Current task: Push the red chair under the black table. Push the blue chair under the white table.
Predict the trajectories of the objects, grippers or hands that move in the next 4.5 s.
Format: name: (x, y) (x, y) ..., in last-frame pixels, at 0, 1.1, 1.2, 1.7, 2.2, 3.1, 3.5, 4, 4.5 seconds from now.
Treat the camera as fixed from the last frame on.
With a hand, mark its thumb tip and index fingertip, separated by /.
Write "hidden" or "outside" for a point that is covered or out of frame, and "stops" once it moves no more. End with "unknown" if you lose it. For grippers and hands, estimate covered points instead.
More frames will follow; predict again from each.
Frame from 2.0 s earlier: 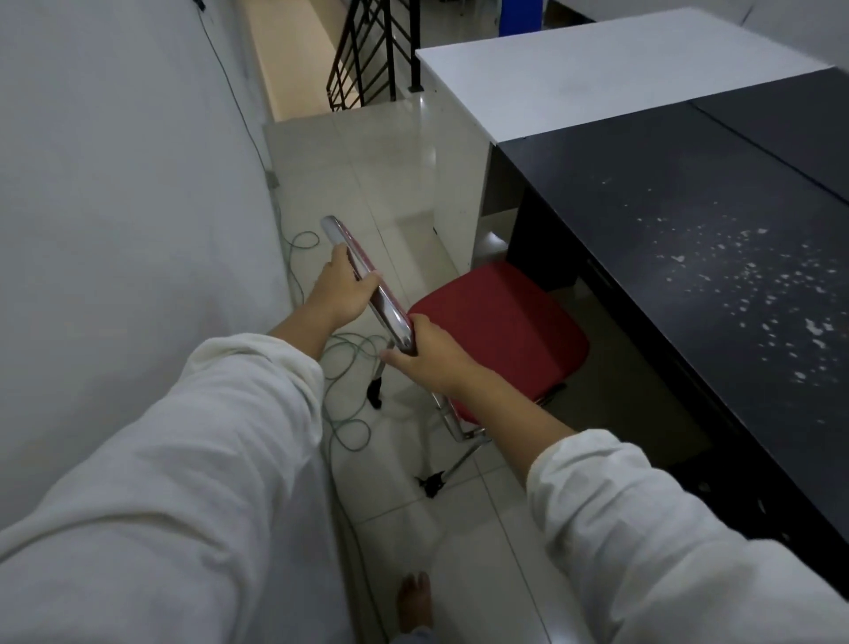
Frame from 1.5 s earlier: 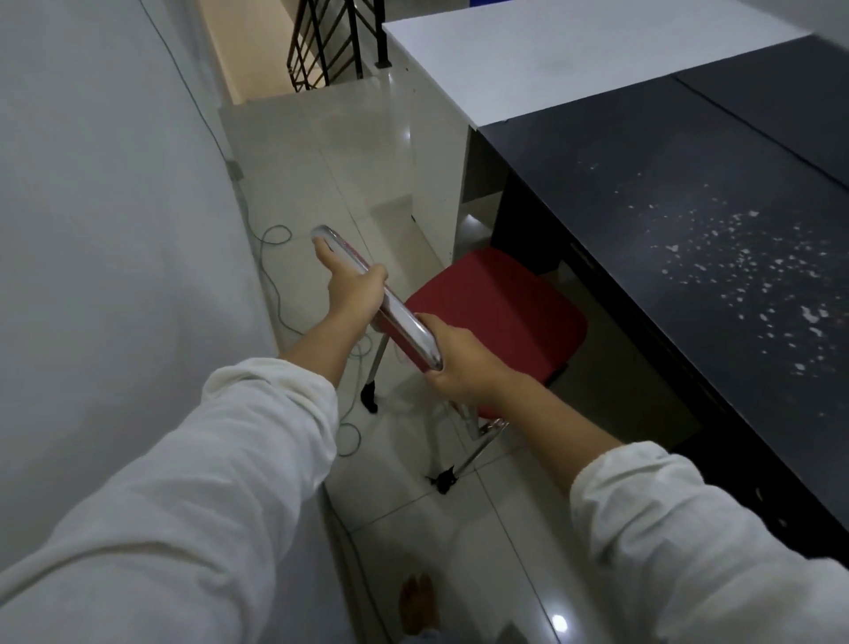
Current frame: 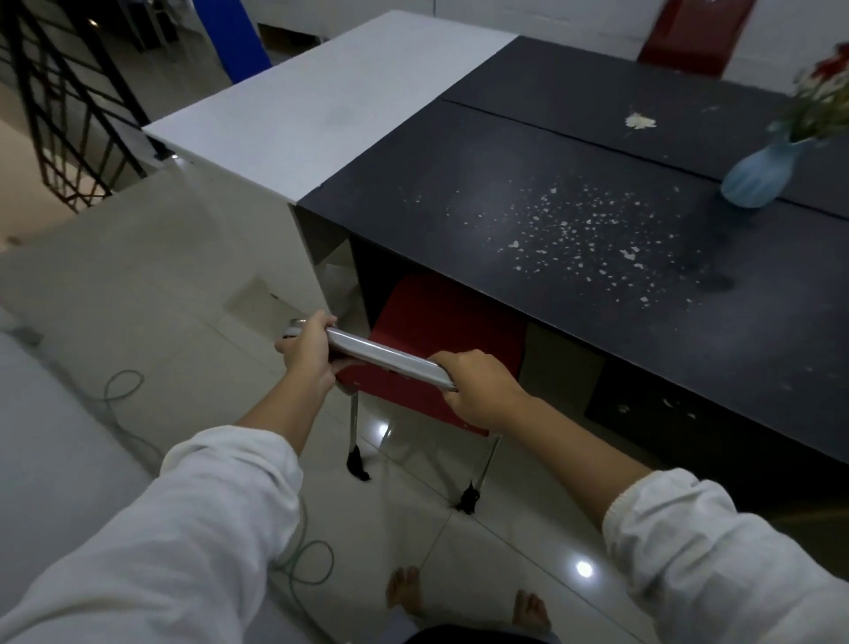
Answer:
red chair with chrome frame: (424, 361) (476, 330) (474, 328) (460, 323) (451, 306) stops
left hand: (335, 323)/(311, 332) (438, 248)/(405, 258) (441, 245)/(408, 258) (410, 226)/(393, 233) (360, 154)/(349, 154) (223, 91)/(225, 96) (177, 67)/(183, 73) (165, 37)/(172, 44) (164, 23)/(173, 29)
right hand: (444, 385)/(424, 359) (511, 312)/(510, 297) (505, 310)/(509, 297) (459, 245)/(470, 271) (395, 164)/(409, 174) (240, 90)/(259, 97) (193, 70)/(212, 76) (179, 46)/(191, 56) (172, 33)/(189, 40)

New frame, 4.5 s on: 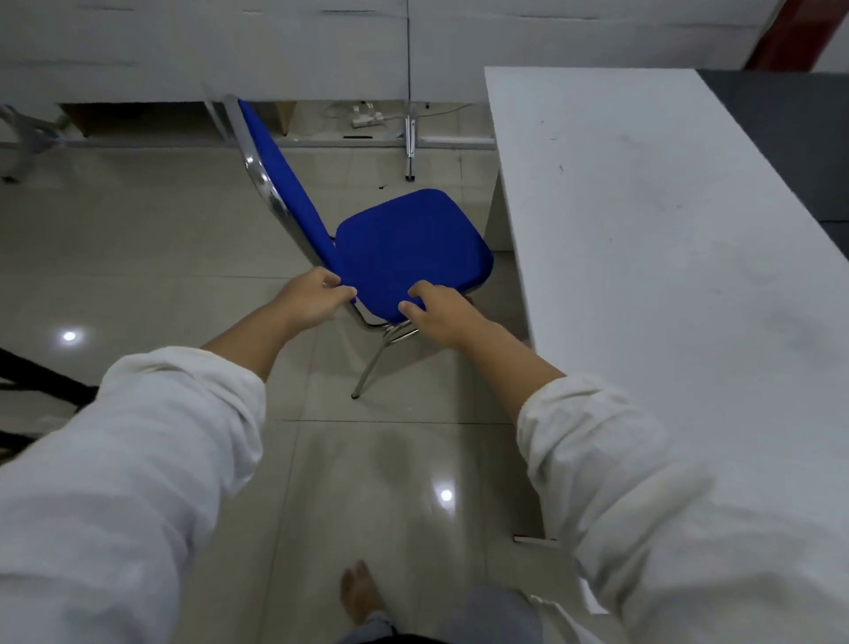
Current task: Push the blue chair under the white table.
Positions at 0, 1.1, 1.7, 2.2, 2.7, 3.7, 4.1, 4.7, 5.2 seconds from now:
blue chair with chrome frame: (371, 252) (355, 217) (344, 217) (357, 208) (362, 206) (377, 228) (394, 229) (420, 231) (467, 236)
left hand: (355, 285)/(339, 277) (254, 119)/(248, 124) (260, 113)/(249, 102) (276, 98)/(271, 81) (280, 95)/(279, 78) (295, 100)/(298, 106) (321, 92)/(325, 101) (346, 89)/(341, 85) (409, 89)/(411, 90)
right hand: (402, 303)/(411, 292) (241, 169)/(265, 152) (261, 159)/(272, 157) (279, 136)/(290, 133) (273, 134)/(285, 122) (275, 141)/(281, 146) (288, 110)/(310, 153) (331, 136)/(315, 136) (402, 132)/(383, 128)

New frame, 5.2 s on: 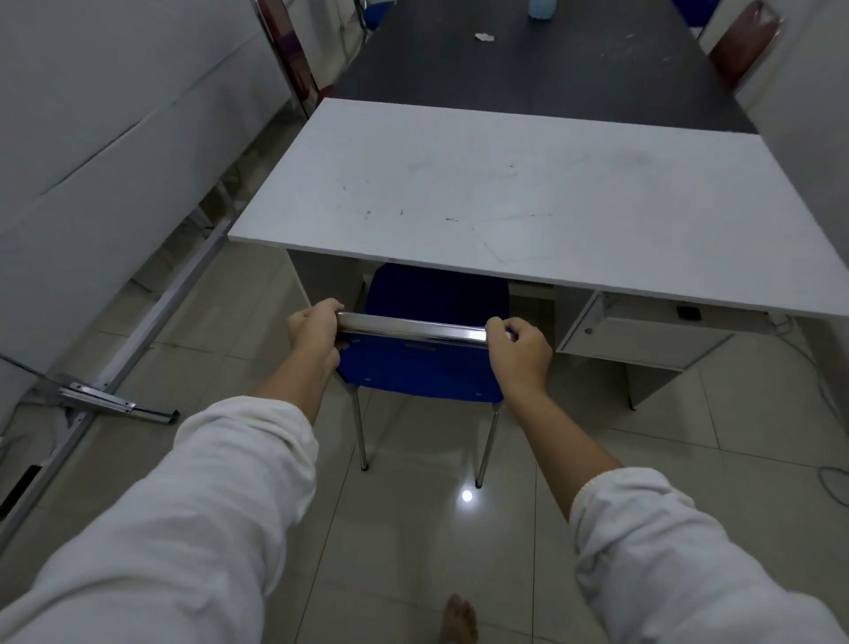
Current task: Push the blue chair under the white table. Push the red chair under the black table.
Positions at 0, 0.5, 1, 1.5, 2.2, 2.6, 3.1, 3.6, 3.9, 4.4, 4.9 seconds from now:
blue chair with chrome frame: (424, 345) (430, 327) (418, 315) (442, 318) (414, 322) (414, 322) (414, 322) hidden hidden hidden hidden
red chair with chrome frame: (300, 73) (300, 73) (300, 73) (300, 73) (300, 73) (300, 73) (300, 73) (300, 73) (300, 73) (300, 73) (297, 49)
left hand: (341, 309)/(331, 310) (358, 253)/(350, 257) (344, 218)/(336, 224) (356, 228)/(349, 231) (291, 199)/(283, 212) (209, 141)/(204, 149) (146, 77)/(143, 85) (104, 32)/(106, 39) (122, 17)/(126, 23) outside outside
right hand: (493, 323)/(491, 343) (493, 263)/(489, 279) (463, 241)/(461, 254) (482, 244)/(478, 263) (375, 201)/(377, 210) (265, 138)/(279, 139) (193, 76)/(207, 81) (146, 39)/(162, 41) (159, 21)/(173, 26) outside outside

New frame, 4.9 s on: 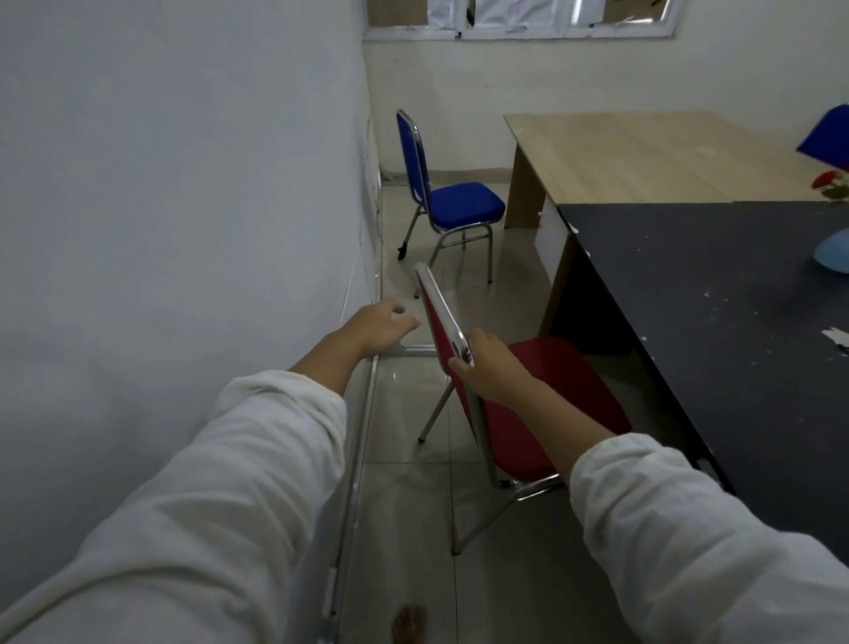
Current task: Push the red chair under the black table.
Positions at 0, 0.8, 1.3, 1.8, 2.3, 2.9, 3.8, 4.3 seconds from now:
red chair with chrome frame: (515, 405) (510, 377) (545, 359) (553, 350) (557, 321) (580, 300) (582, 283) (578, 258)
left hand: (421, 316)/(402, 306) (452, 293)/(439, 295) (524, 288)/(496, 299) (532, 288)/(520, 295) (539, 270)/(525, 266) (585, 245)/(578, 250) (591, 253)/(589, 240) (580, 213)/(580, 219)
right hand: (449, 361)/(463, 343) (454, 336)/(458, 313) (539, 330)/(535, 315) (544, 319)/(563, 322) (549, 298)/(568, 307) (589, 267)/(609, 291) (597, 260)/(615, 277) (593, 201)/(588, 223)

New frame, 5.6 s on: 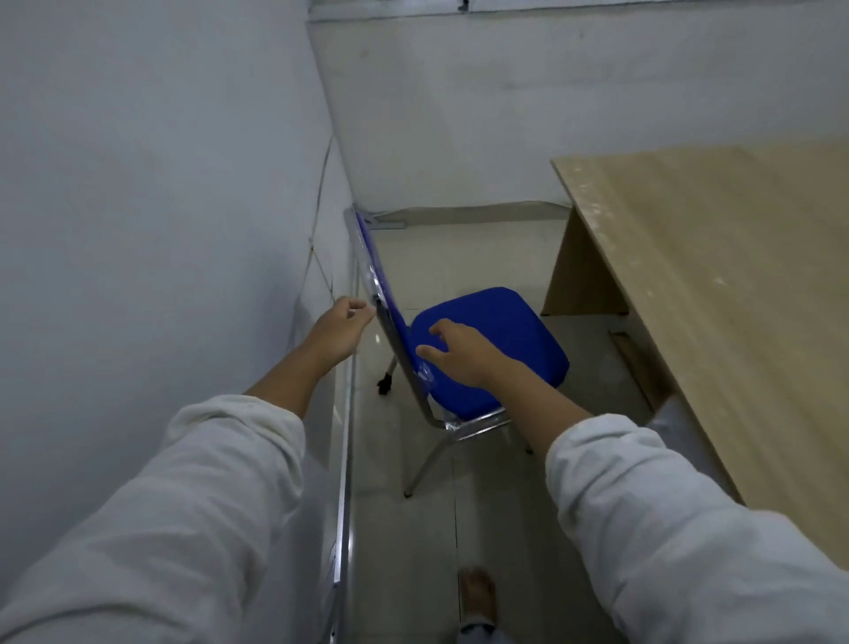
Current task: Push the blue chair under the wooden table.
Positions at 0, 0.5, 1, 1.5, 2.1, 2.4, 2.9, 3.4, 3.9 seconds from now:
blue chair with chrome frame: (451, 352) (448, 340) (467, 341) (496, 327) (501, 313) (502, 297) (517, 291) (540, 282) (543, 272)
left hand: (374, 304)/(368, 304) (345, 257)/(340, 257) (363, 259)/(357, 261) (435, 238)/(412, 234) (456, 235)/(434, 242) (469, 221)/(430, 233) (470, 212)/(456, 215) (513, 186)/(497, 191) (515, 179)/(513, 186)
right hand: (420, 348)/(432, 329) (351, 302)/(378, 258) (396, 309)/(403, 261) (469, 291)/(474, 273) (489, 268)/(492, 255) (515, 252)/(519, 243) (512, 246)/(524, 247) (526, 218)/(544, 234) (533, 202)/(545, 224)

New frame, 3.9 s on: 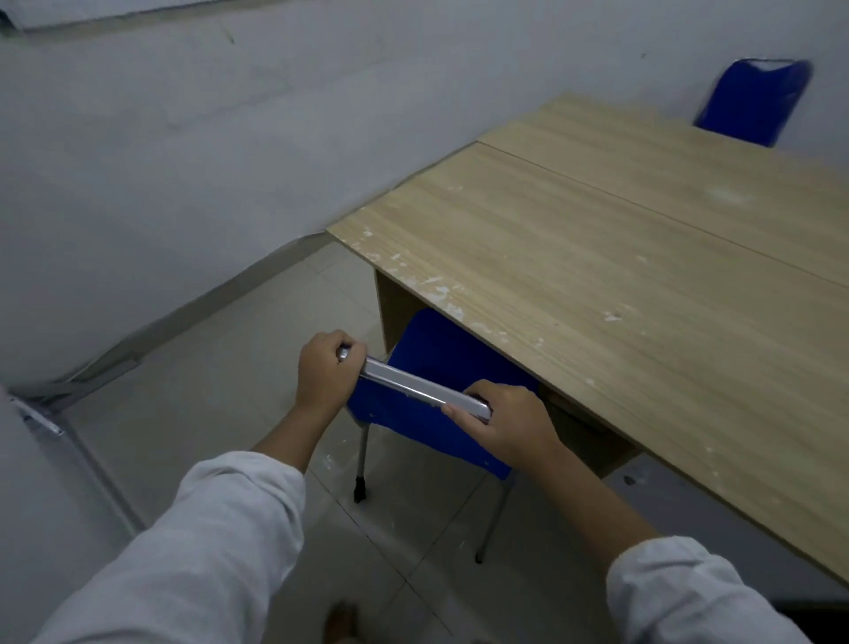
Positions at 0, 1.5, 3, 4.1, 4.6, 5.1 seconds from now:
blue chair with chrome frame: (435, 398) (471, 357) (340, 245) hidden hidden hidden
left hand: (357, 343)/(359, 354) (444, 276)/(432, 290) (272, 82)/(278, 88) (396, 21)/(400, 26) (472, 19)/(474, 25) (559, 14)/(560, 22)
right hand: (448, 401)/(462, 399) (515, 330)/(532, 354) (321, 89)/(340, 107) (421, 28)/(434, 37) (493, 20)/(503, 28) (574, 17)/(584, 24)

